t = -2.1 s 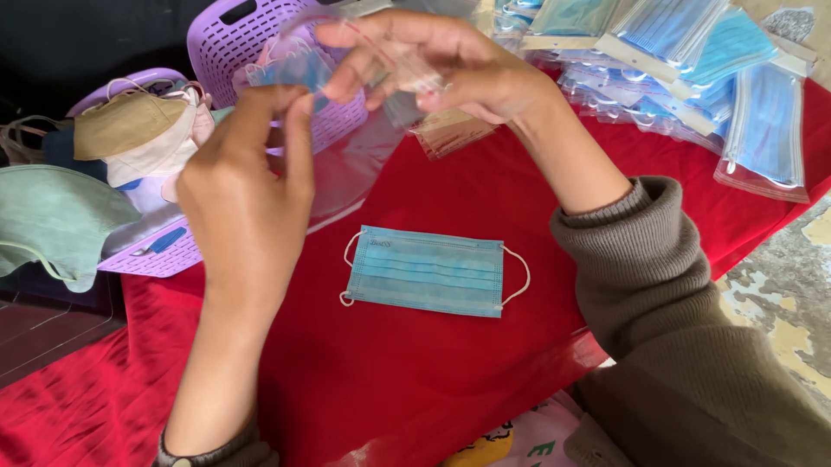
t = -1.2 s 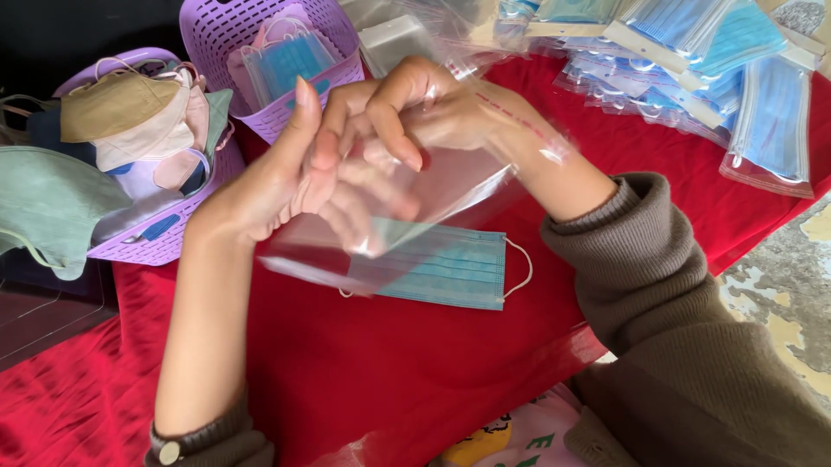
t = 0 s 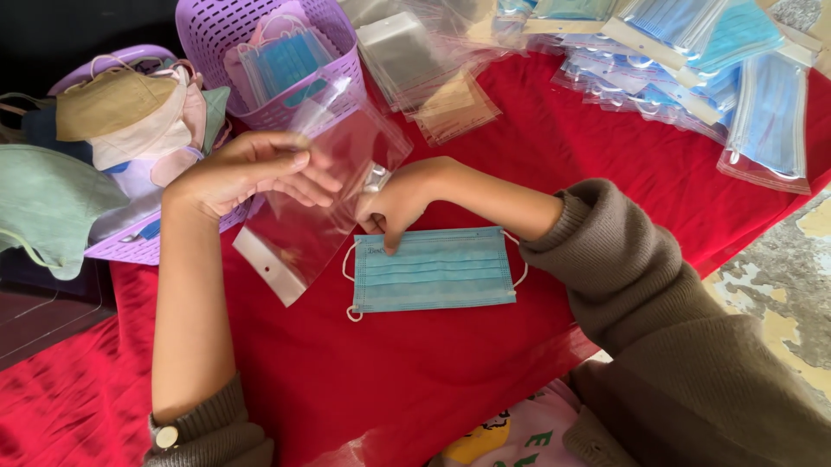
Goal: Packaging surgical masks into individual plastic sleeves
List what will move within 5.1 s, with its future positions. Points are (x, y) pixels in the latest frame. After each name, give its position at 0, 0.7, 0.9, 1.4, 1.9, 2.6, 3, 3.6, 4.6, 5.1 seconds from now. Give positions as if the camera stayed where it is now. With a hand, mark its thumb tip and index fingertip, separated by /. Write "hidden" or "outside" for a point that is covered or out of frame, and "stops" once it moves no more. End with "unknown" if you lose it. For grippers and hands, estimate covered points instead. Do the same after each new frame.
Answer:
blue surgical mask: (432, 270) (405, 196) (397, 180) (440, 116) (487, 86) (466, 135) (464, 141) (456, 147) (459, 155) (450, 167)
clear plastic sleeve with white header: (325, 195) (318, 206) (309, 186) (321, 184) (331, 191) (327, 191) (329, 191) (332, 197) (328, 200) (324, 208)
left hand: (309, 161)/(325, 167) (336, 178)/(345, 175) (323, 161)/(336, 163) (315, 147)/(343, 149) (338, 152)/(352, 152) (346, 159)/(361, 159) (357, 160)/(378, 155) (354, 141)/(378, 153) (350, 147)/(378, 135) (382, 154)/(382, 155)
right hand: (389, 251)/(383, 235) (380, 172)/(350, 157) (375, 149)/(356, 126) (394, 98)/(413, 72) (437, 54)/(420, 10) (417, 133)/(423, 113) (421, 142)/(415, 101) (414, 146)/(414, 94) (410, 156)/(351, 76) (394, 170)/(325, 74)

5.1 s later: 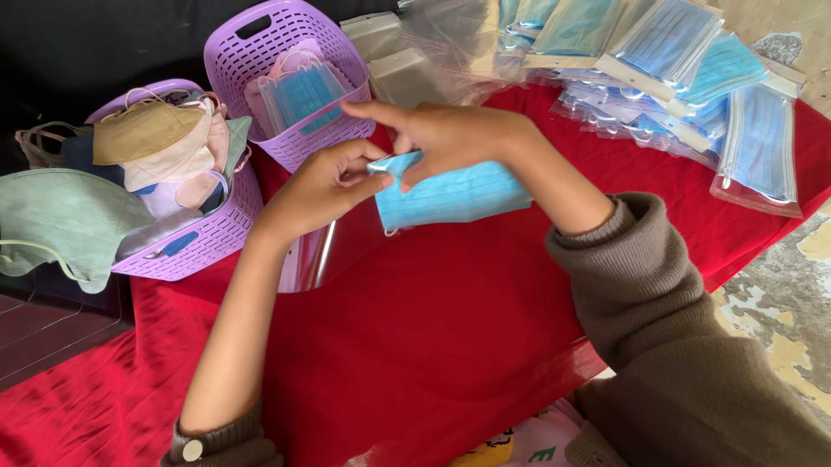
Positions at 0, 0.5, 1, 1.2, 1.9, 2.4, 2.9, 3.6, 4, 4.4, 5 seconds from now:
blue surgical mask: (452, 189) (411, 177) (367, 123) (368, 123) (378, 143) (358, 174) (343, 182) (378, 110) (343, 56) outside (766, 116)
clear plastic sleeve with white header: (335, 227) (348, 217) (345, 188) (346, 185) (357, 189) (350, 199) (341, 189) (378, 114) (345, 67) (544, 9) (763, 125)
left hand: (389, 177)/(389, 178) (372, 171)/(372, 166) (340, 132)/(342, 126) (342, 132)/(344, 125) (348, 138)/(348, 127) (353, 123)/(346, 100) (331, 105)/(316, 88) (345, 145)/(344, 119) (309, 121)/(311, 117) (334, 114)/(349, 108) (368, 144)/(380, 136)
right hand: (400, 192)/(339, 106) (411, 153)/(360, 87) (393, 68)/(407, 10) (396, 83)/(393, 56) (404, 97)/(385, 96) (371, 122)/(379, 95) (350, 114)/(341, 111) (392, 66)/(395, 34) (396, 141)/(391, 131) (590, 0)/(580, 1) (753, 173)/(802, 131)

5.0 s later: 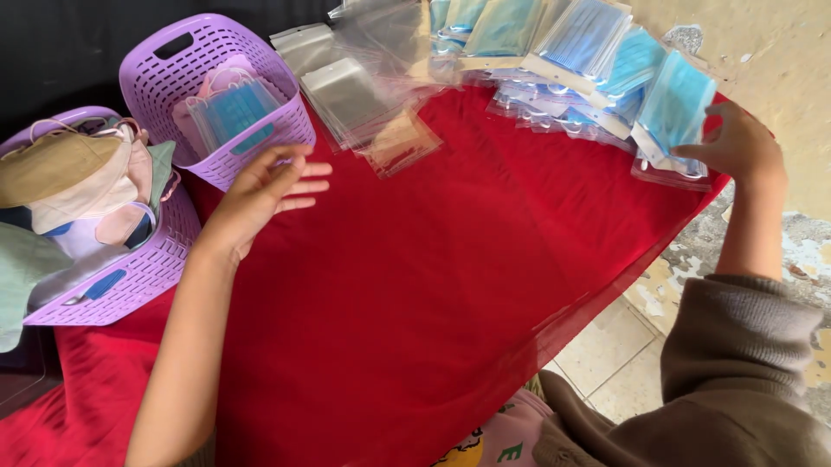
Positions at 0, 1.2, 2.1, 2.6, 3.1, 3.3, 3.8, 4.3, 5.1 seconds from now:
blue surgical mask: hidden (244, 109) (167, 61) (355, 220) (400, 270) stops
clear plastic sleeve with white header: hidden hidden hidden hidden (367, 128) (403, 166) (354, 185) (337, 211) (272, 217)
left hand: (300, 162)/(314, 152) (252, 152)/(214, 123) (133, 42)/(122, 44) (303, 212)/(314, 185) (376, 190)/(344, 105) (371, 200)/(388, 179) (328, 178)/(300, 208) (250, 162)/(322, 146) (285, 191)/(283, 188)
right hand: (674, 156)/(710, 114) (391, 252)/(410, 243) (398, 187)/(380, 150) (404, 162)/(402, 159) (381, 151)/(384, 138) (362, 129)/(360, 118) (365, 151)/(313, 111) (331, 156)/(330, 154) (365, 221)/(352, 211)

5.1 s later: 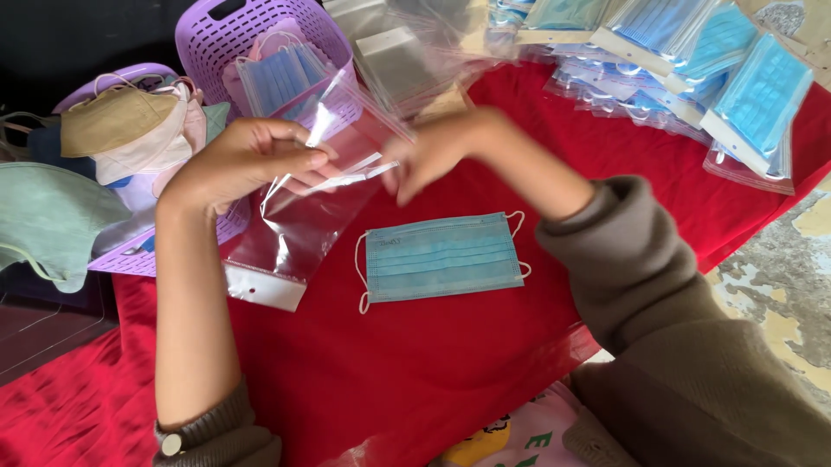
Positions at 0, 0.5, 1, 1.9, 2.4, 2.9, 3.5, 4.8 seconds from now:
blue surgical mask: (443, 257) (448, 250) (436, 210) (448, 166) (452, 177) (450, 174) (468, 161) (441, 167)
clear plastic sleeve with white header: (316, 192) (313, 193) (336, 211) (356, 206) (358, 213) (370, 224) (371, 273) (354, 300)
left hand: (330, 166)/(328, 162) (318, 169)/(326, 172) (353, 175)/(360, 179) (371, 162)/(378, 171) (378, 176)/(382, 172) (388, 177)/(395, 175) (369, 185)/(382, 184) (377, 245)/(387, 224)
right hand: (406, 202)/(393, 190) (398, 233)/(389, 223) (394, 184)/(368, 170) (408, 138)/(408, 131) (405, 170)/(379, 145) (396, 163)/(384, 142) (408, 149)/(382, 125) (397, 165)/(368, 145)

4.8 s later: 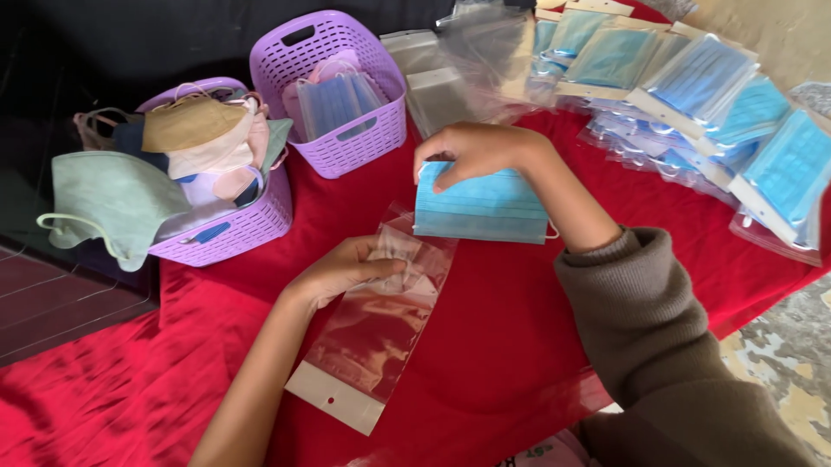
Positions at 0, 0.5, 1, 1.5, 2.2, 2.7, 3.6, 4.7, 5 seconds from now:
blue surgical mask: (480, 204) (464, 217) (452, 230) (463, 234) (455, 231) (450, 234) (423, 217) (402, 241) (395, 248)
clear plastic sleeve with white header: (378, 315) (376, 327) (374, 329) (370, 330) (368, 328) (371, 322) (382, 316) (395, 292) (393, 278)
left hand: (406, 266)/(417, 248) (403, 275)/(413, 254) (396, 257)/(404, 248) (398, 252)/(411, 239) (396, 241)/(413, 235) (393, 236)/(406, 228) (396, 233)/(408, 225) (390, 221)/(391, 205) (381, 215)/(381, 199)
right hand: (435, 196)/(410, 175) (416, 211)/(396, 194) (396, 211)/(387, 196) (410, 224)/(399, 212) (404, 239)/(375, 211) (423, 201)/(379, 183) (422, 177)/(416, 157) (385, 194)/(383, 167) (372, 183)/(368, 158)

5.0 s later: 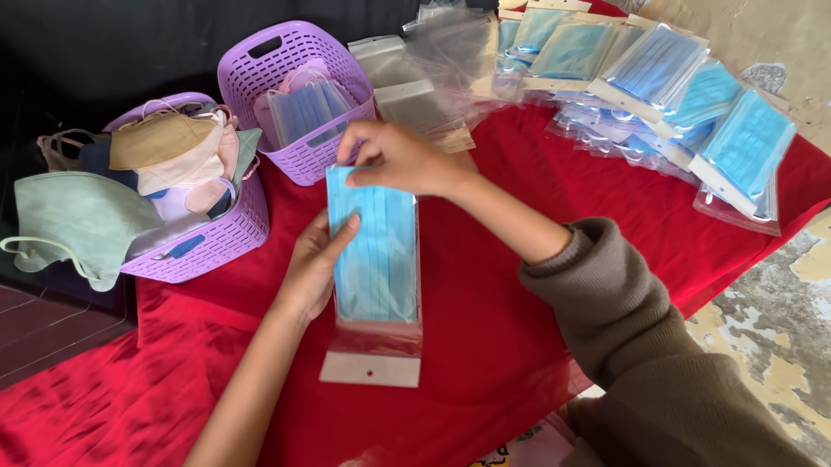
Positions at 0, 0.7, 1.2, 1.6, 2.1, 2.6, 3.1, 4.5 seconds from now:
blue surgical mask: (373, 245) (368, 269) (353, 233) (356, 231) (363, 237) (369, 251) (417, 196) (598, 41)
clear plastic sleeve with white header: (373, 275) (369, 280) (348, 245) (351, 245) (362, 248) (364, 261) (409, 203) (593, 45)
left hand: (356, 214)/(356, 199) (337, 205)/(337, 195) (383, 243)/(330, 213) (384, 249)/(334, 222) (342, 242)/(312, 212) (342, 234)/(342, 219) (313, 213)/(336, 215) (322, 218)/(340, 216)
right hand: (344, 183)/(338, 159) (340, 198)/(330, 192) (344, 208)/(317, 185) (343, 229)/(328, 200) (356, 188)/(334, 177) (363, 192)/(351, 194) (429, 132)/(406, 124) (446, 173)/(435, 165)

